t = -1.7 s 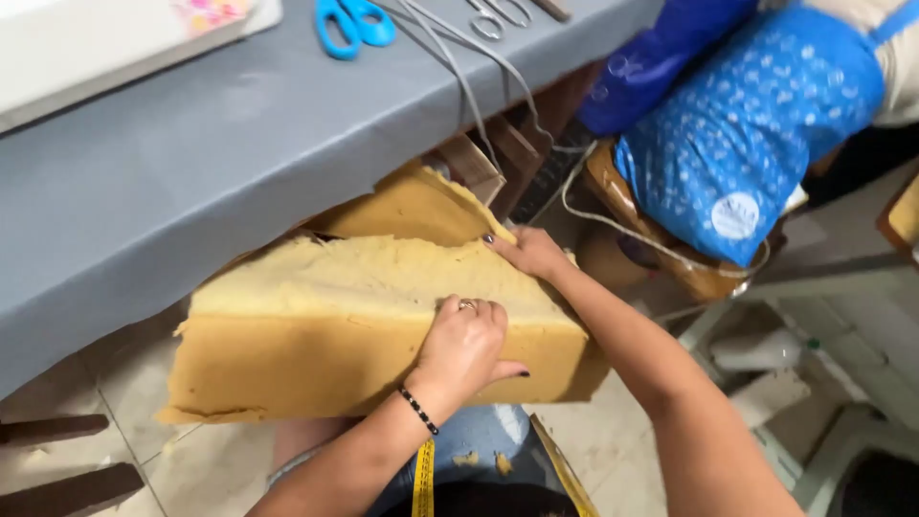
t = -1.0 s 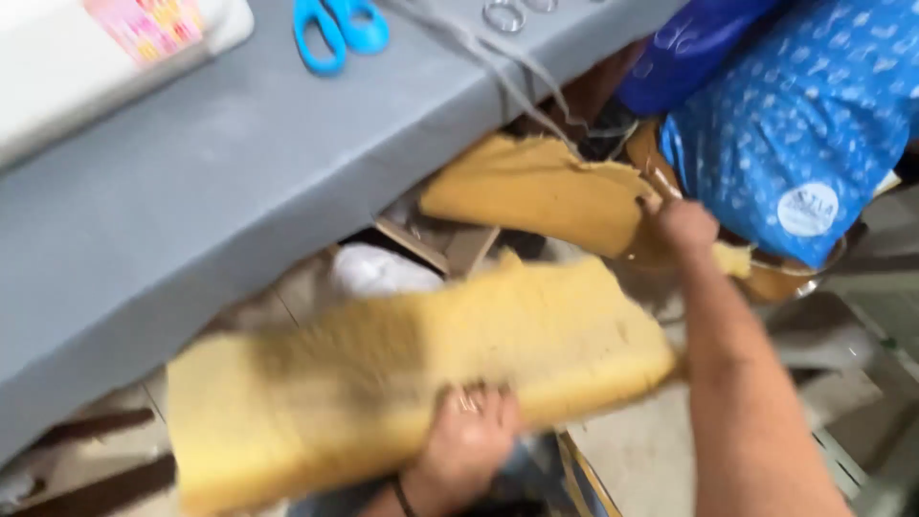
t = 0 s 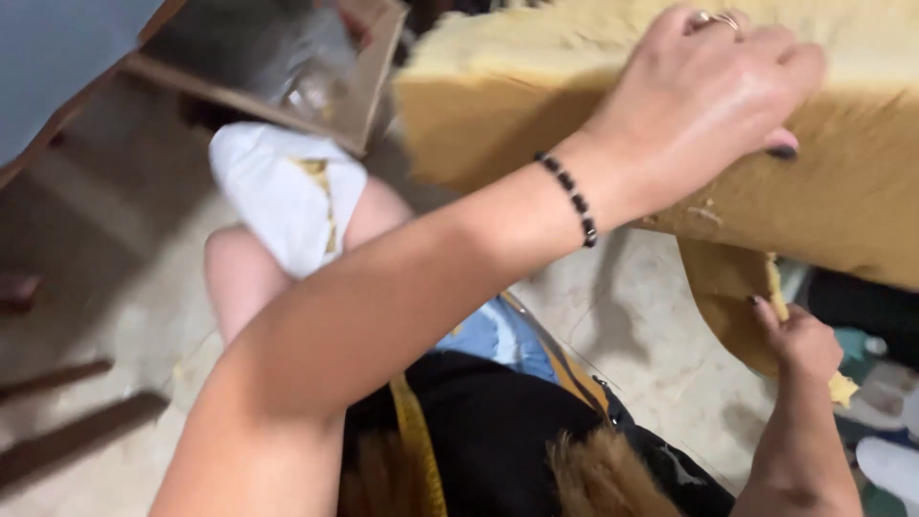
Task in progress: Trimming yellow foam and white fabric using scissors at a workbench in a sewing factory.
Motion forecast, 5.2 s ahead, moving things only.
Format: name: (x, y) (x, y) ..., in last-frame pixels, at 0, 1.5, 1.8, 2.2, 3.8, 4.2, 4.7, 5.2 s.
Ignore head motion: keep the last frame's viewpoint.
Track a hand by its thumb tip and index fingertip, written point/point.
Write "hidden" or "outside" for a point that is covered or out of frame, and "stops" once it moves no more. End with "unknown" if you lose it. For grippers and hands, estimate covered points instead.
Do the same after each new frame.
thick yellow foam block: (675, 129) (482, 260) stops
thin yellow foam sheet: (735, 304) (496, 180) (477, 167) (489, 170) (409, 261) outside (83, 370) (174, 234)
left hand: (791, 146)/(786, 73) (439, 340)/(450, 347) (414, 303)/(416, 314) (276, 226)/(289, 229) outside (117, 372)/(93, 347) (15, 311)/(53, 291) (110, 199)/(85, 190)
right hand: (757, 300)/(775, 322) (588, 212)/(618, 202) (580, 211)/(607, 198) (589, 214)/(609, 198) (623, 258)/(623, 203) (68, 243)/(50, 177) outside outside

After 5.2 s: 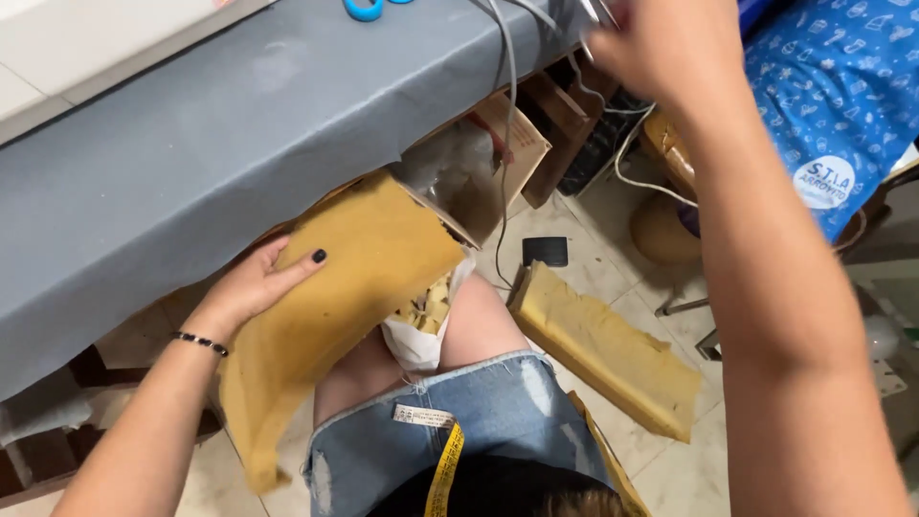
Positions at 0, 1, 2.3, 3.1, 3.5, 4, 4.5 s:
thin yellow foam sheet: (337, 294) (382, 242) (386, 271) (376, 291) (379, 289) (379, 290) (391, 271)
long metal scissors: (597, 14) (503, 210) (497, 223) (495, 230) stops
left hand: (312, 259)/(286, 243) (365, 180)/(355, 182) (386, 230)/(380, 231) (372, 247)/(357, 251) (376, 252)/(358, 262) (377, 250)/(361, 266) (381, 248)/(364, 258)
right hand: (607, 58)/(628, 44) (494, 248)/(492, 263) (490, 261)/(497, 272) (491, 266)/(497, 276) (483, 263)/(492, 286) (475, 258)/(482, 276) (488, 273)/(496, 280)

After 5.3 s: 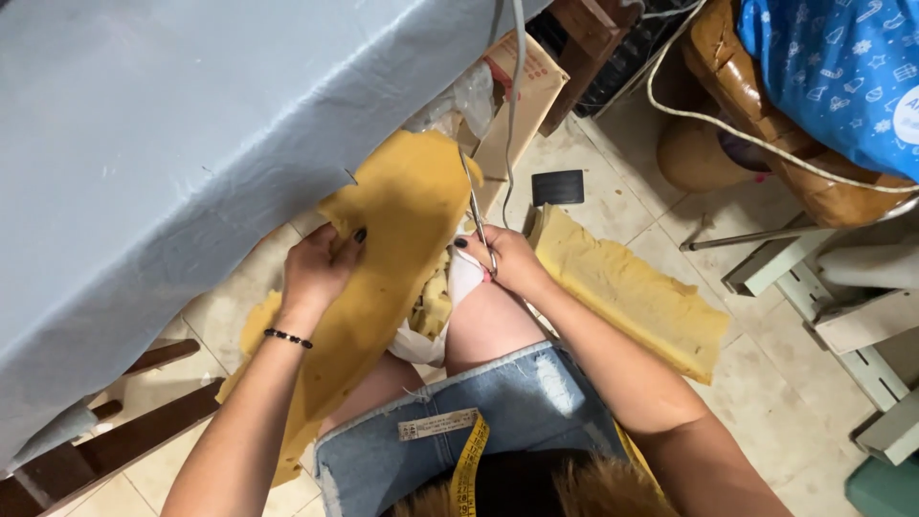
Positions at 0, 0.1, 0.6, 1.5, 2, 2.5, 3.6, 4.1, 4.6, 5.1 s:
thin yellow foam sheet: (370, 280) (370, 277) (370, 256) (377, 244) (380, 238) (387, 237) (400, 231) (393, 244) (394, 246) (391, 238)
long metal scissors: (477, 215) (480, 212) (486, 201) (487, 200) (481, 198) (498, 201) (512, 219) (496, 198) (494, 190) (497, 211)
left hand: (357, 242)/(340, 257) (356, 242)/(336, 258) (358, 235)/(332, 245) (352, 218)/(338, 202) (352, 215)/(341, 201) (351, 214)/(352, 202) (398, 194)/(379, 173) (415, 171)/(379, 165) (407, 174)/(376, 167) (402, 170)/(370, 169)
right hand: (464, 238)/(472, 255) (468, 242)/(478, 258) (481, 232)/(495, 232) (492, 240)/(501, 235) (475, 233)/(491, 238) (498, 245)/(511, 237) (504, 251)/(514, 241) (500, 242)/(514, 228) (499, 235)/(511, 231) (497, 252)/(509, 243)

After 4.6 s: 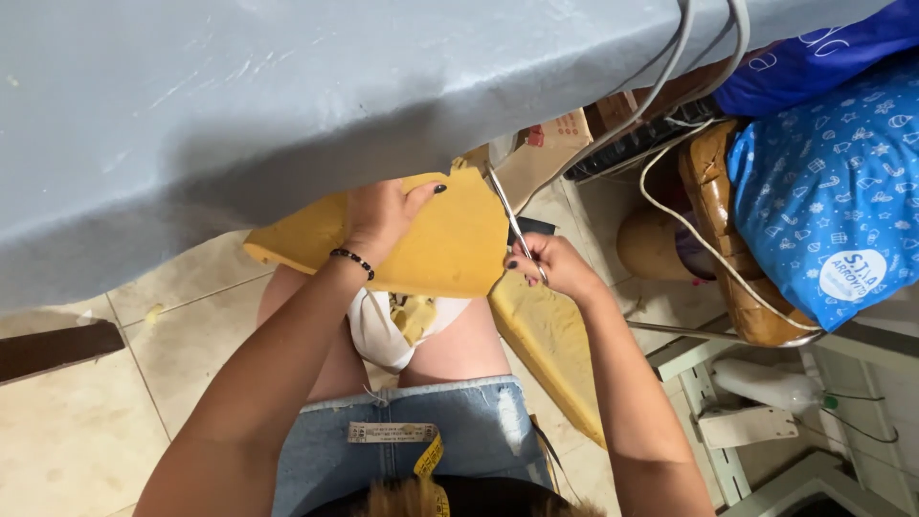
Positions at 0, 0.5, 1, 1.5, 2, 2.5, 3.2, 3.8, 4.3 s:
thin yellow foam sheet: (402, 241) (401, 232) (380, 229) (360, 230) (361, 224) (354, 222) (345, 232) stops
long metal scissors: (511, 220) (507, 240) (499, 233) (506, 248) (501, 225) (495, 229) (496, 217) (490, 224) (493, 233)
left hand: (443, 177)/(409, 158) (438, 171)/(402, 158) (421, 288)/(448, 208) (425, 260)/(452, 204) (443, 252)/(463, 206) (438, 239)/(461, 189) (439, 227)/(462, 196) (445, 250)/(462, 206) (443, 252)/(460, 207)
right hand: (504, 263)/(514, 263) (496, 278)/(507, 273) (486, 263)/(495, 269) (493, 285)/(499, 283) (484, 260)/(495, 269) (479, 266)/(489, 263) (480, 257)/(491, 264) (479, 262)/(492, 266) (480, 269)/(490, 277)

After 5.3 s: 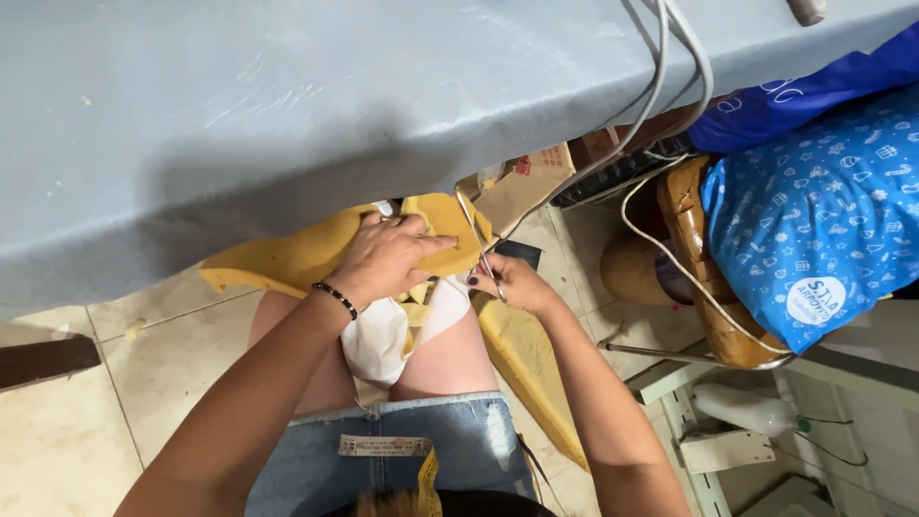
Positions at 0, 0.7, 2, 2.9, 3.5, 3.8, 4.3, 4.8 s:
thin yellow foam sheet: (352, 247) (346, 246) (410, 243) (416, 250) (407, 254) (390, 262) (387, 241) (378, 242)
long metal scissors: (477, 240) (492, 234) (489, 259) (502, 243) (500, 221) (499, 228) (514, 218) (529, 253)
left hand: (428, 278)/(452, 244) (427, 285)/(451, 246) (395, 276)/(430, 244) (399, 297)/(436, 211) (414, 229)/(423, 209) (449, 311)/(438, 242) (442, 276)/(443, 216) (468, 256)/(465, 205)
right hand: (468, 283)/(481, 282) (493, 289)/(496, 295) (489, 301)/(496, 301) (496, 283)/(499, 289) (464, 257)/(474, 264) (466, 252)/(481, 260) (480, 245)/(483, 253) (510, 288)/(506, 277)

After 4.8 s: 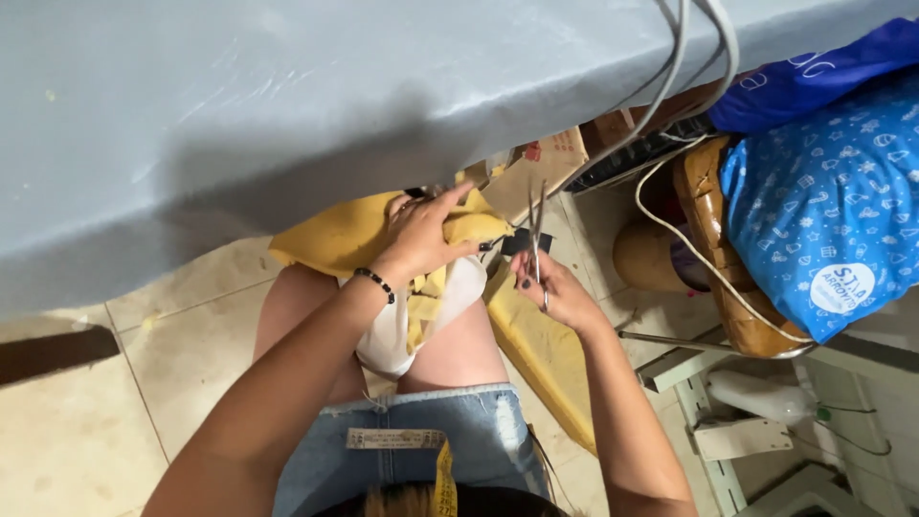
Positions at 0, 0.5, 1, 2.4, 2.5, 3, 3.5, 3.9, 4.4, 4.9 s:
thin yellow foam sheet: (381, 233) (374, 226) (372, 224) (362, 225) (361, 227) (361, 227) (358, 228) stops
long metal scissors: (536, 241) (496, 246) (488, 234) (497, 251) (487, 252) (483, 239) (502, 250) (479, 246) (478, 245) (488, 245)
left hand: (472, 245)/(469, 193) (466, 206)/(450, 193) (471, 207)/(452, 196) (467, 213)/(454, 196) (468, 212)/(455, 195) (468, 212)/(456, 198) (463, 211)/(449, 200) (469, 218)/(457, 201) (467, 210)/(449, 196) (456, 174)/(452, 194)
right hand: (516, 278)/(512, 266) (477, 287)/(489, 268) (469, 269)/(480, 271) (479, 289)/(491, 273) (470, 293)/(485, 274) (467, 276)/(483, 278) (485, 281)/(494, 281) (453, 280)/(475, 265) (456, 273)/(475, 278) (470, 280)/(483, 287)

